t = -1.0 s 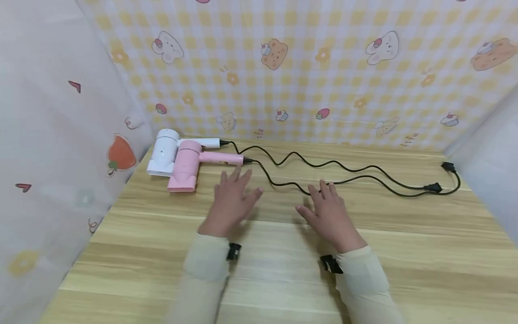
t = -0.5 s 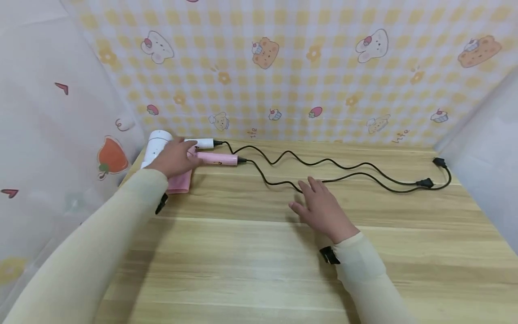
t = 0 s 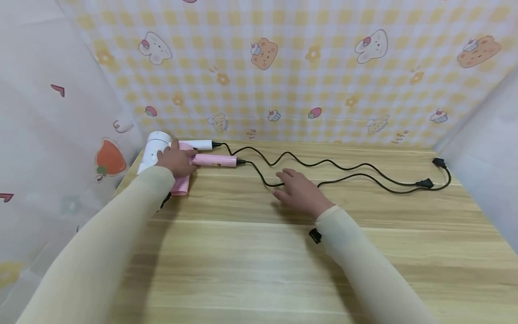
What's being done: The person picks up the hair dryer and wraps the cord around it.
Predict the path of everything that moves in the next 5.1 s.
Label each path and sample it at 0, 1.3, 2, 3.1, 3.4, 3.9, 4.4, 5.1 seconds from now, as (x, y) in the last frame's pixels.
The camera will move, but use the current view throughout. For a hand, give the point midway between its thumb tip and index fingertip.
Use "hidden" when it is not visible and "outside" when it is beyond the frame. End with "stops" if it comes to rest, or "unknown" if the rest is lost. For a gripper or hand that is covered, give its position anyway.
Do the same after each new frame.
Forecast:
pink hair dryer: (190, 162) (202, 158) (235, 166) (244, 173) stops
left hand: (191, 159) (201, 152) (233, 162) (241, 171) stops
right hand: (273, 183) (307, 170) (305, 164) (298, 169) (302, 155) (301, 152) (297, 160) (293, 174)

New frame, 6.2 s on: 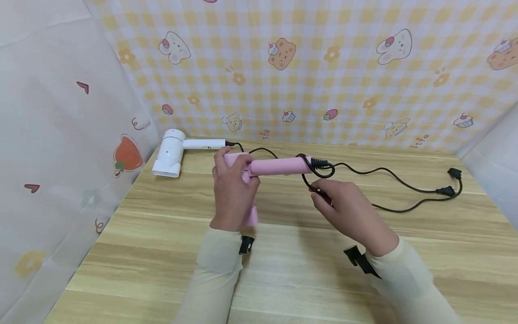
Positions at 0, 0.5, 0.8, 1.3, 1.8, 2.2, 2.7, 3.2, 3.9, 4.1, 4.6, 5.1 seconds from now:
left hand: (252, 170) (254, 172) (256, 172) (258, 172) (262, 172) (258, 172) (259, 167) stops
right hand: (312, 197) (321, 189) (322, 177) (317, 161) (316, 157) (316, 157) (308, 164) (311, 178) (305, 189) (304, 195) (307, 204) (316, 205)

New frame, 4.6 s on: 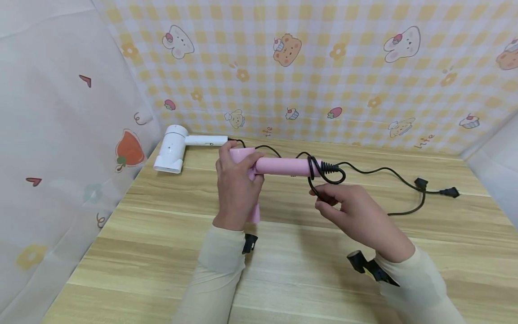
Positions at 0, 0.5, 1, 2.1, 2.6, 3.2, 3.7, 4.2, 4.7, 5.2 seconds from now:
right hand: (310, 203) (319, 204) (327, 189) (318, 158) (310, 172) (310, 181) (306, 183) (306, 201) (316, 198) (315, 172)

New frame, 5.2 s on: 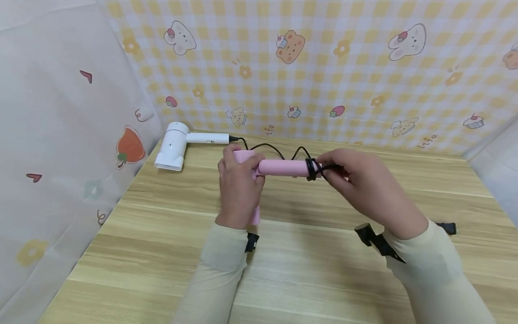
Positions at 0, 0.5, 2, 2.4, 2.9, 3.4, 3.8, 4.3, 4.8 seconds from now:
right hand: (318, 171) (316, 158) (310, 185) (311, 199) (318, 199) (321, 185) (314, 178) (316, 166) (324, 158)

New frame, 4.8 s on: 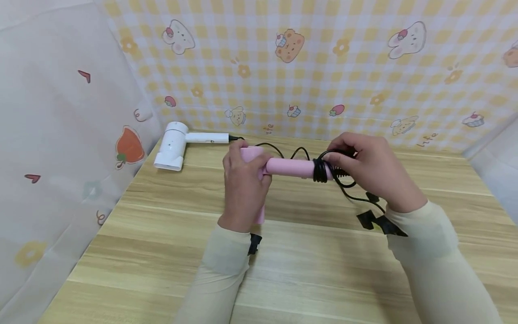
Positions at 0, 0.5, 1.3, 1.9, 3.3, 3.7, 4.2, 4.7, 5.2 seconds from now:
right hand: (324, 157) (318, 156) (306, 183) (310, 205) (316, 159) (316, 157) (313, 164) (309, 179) (304, 188)

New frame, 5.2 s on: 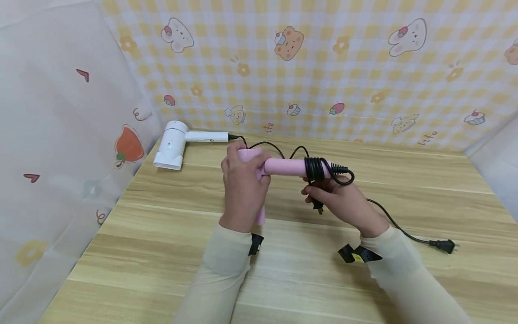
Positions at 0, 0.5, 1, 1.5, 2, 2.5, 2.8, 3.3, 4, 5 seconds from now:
pink hair dryer: (266, 170) (270, 178) stops
white hair dryer: (180, 140) (180, 140) (180, 140) (180, 140) (180, 140) (182, 140) (198, 143) (225, 151) (218, 133) (257, 161)
left hand: (266, 165) (268, 172) (269, 173) (274, 167) (243, 145) (176, 137) (190, 142) (228, 147) (215, 129) (252, 157)
right hand: (304, 187) (304, 193) (308, 196) (310, 195) (306, 168) (265, 148) (266, 145) (290, 163) (319, 120) (309, 172)

